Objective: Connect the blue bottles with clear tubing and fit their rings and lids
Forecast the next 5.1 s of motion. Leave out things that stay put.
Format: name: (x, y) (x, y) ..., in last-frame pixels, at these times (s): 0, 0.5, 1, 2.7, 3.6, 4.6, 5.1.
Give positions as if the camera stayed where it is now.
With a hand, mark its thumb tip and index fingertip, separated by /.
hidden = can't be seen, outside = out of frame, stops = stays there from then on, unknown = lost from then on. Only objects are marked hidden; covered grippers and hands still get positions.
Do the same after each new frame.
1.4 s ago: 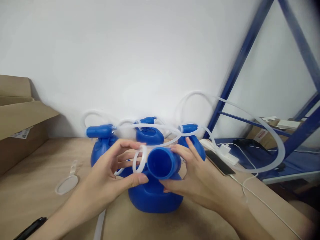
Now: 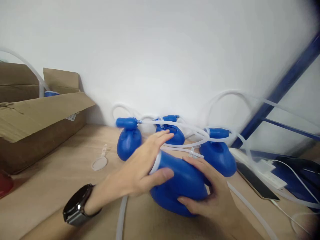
blue funnel cup with handle: (182, 179) (189, 147) (185, 156) (196, 173) (186, 202) (188, 188) (189, 186)
white plastic ring: (156, 162) (178, 132) (167, 142) hidden hidden hidden hidden
clear round lid with strap: (99, 163) (99, 163) (108, 170) (191, 150) hidden (184, 169) (180, 175)
left hand: (176, 179)/(175, 134) (106, 165)/(101, 165) (100, 174)/(111, 159) (175, 158)/(182, 141) (168, 193)/(198, 189) (174, 174)/(194, 167) (177, 164)/(185, 161)
right hand: (177, 192)/(182, 160) (187, 151)/(191, 141) (184, 169)/(183, 146) (206, 153)/(194, 189) (188, 207)/(169, 174) (174, 203)/(170, 163) (177, 200)/(169, 160)

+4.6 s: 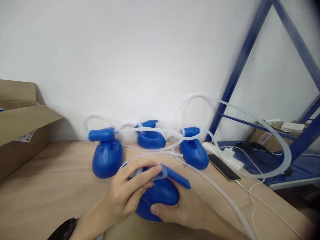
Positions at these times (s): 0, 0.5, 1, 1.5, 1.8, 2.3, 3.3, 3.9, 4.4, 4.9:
blue funnel cup with handle: (161, 191) (161, 188) (159, 190) (160, 188) (164, 185) (161, 192) (156, 166) (104, 150) (72, 195) (51, 203)
clear round lid with strap: (139, 174) (135, 181) (135, 174) (137, 177) (137, 183) (136, 193) (136, 164) (89, 172) (61, 177) hidden
clear tubing with end cap: (153, 154) (153, 154) (153, 154) (153, 154) (153, 154) (153, 154) (153, 154) (153, 154) (153, 154) (136, 141)
left hand: (147, 179)/(162, 168) (150, 169)/(157, 164) (153, 167)/(152, 173) (156, 170)/(158, 165) (154, 173)/(161, 162) (152, 172)/(158, 171) (142, 170)/(143, 150) (96, 132)/(90, 139) (84, 163)/(75, 174) (118, 161)/(122, 148)
right hand: (150, 210)/(145, 169) (151, 206)/(143, 166) (150, 208)/(143, 170) (152, 202)/(145, 165) (151, 198)/(150, 159) (152, 204)/(143, 169) (165, 166)/(160, 150) (182, 168)/(181, 163) (176, 159)/(174, 154) (181, 160)/(174, 156)

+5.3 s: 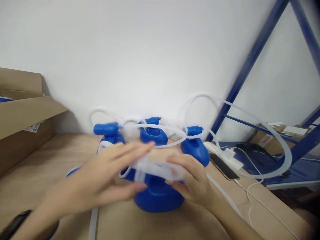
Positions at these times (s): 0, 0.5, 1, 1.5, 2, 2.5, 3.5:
clear tubing with end cap: (150, 168) (89, 143) (88, 142) (93, 159) (90, 169) (97, 152) (98, 155)
left hand: (138, 181)/(150, 144) (117, 170)/(127, 150) (126, 158)/(132, 142) (146, 182)/(149, 153) (147, 158)/(145, 154) (152, 158)/(156, 158) (151, 158)/(149, 164)
right hand: (168, 178)/(161, 166) (167, 164)/(163, 164) (169, 162)/(169, 166) (169, 163)/(173, 167) (168, 162)/(170, 167) (169, 162)/(168, 164) (171, 163)/(173, 168)

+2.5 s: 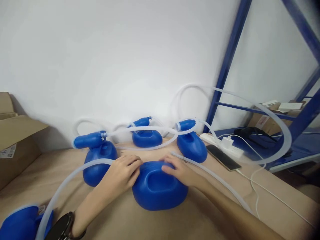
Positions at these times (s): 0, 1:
left hand: (140, 165)/(146, 163) (140, 165)/(139, 172)
right hand: (160, 166)/(161, 167) (162, 166)/(167, 171)

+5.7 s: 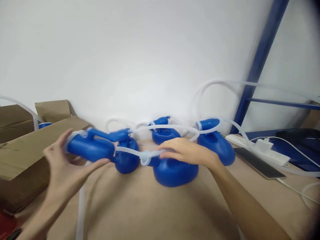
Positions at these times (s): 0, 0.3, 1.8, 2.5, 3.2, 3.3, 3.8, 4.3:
blue funnel cup with handle: (91, 147) (117, 137) (147, 170) (137, 158) (127, 146) (126, 144) (121, 146) (117, 145)
clear round lid with strap: (69, 141) (92, 131) (120, 190) (113, 173) (106, 157) (106, 156) (96, 156) (92, 156)
clear tubing with end cap: (135, 153) (150, 153) (206, 152) (208, 154) (217, 154) (162, 125) (196, 131) (196, 132)
left hand: (105, 158)/(69, 129) (133, 150)/(96, 122) (142, 177)/(133, 161) unknown
right hand: (158, 155)/(153, 153) (158, 153)/(151, 153) (170, 133)/(177, 152) (166, 133)/(173, 153) (163, 132)/(163, 138) (168, 129)/(166, 134) (161, 128)/(154, 140) (162, 129)/(152, 133)

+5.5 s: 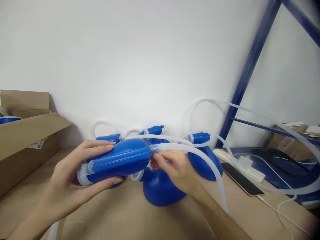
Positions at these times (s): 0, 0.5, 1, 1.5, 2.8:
clear round lid with strap: (83, 175) (84, 174) (91, 169) hidden (92, 167)
clear tubing with end cap: (196, 151) (197, 150) (199, 151) (205, 143) (238, 146)
right hand: (154, 154)/(153, 170) (154, 149)/(151, 163) (154, 147)/(148, 156) (163, 140)/(154, 145) (175, 146)/(179, 138)

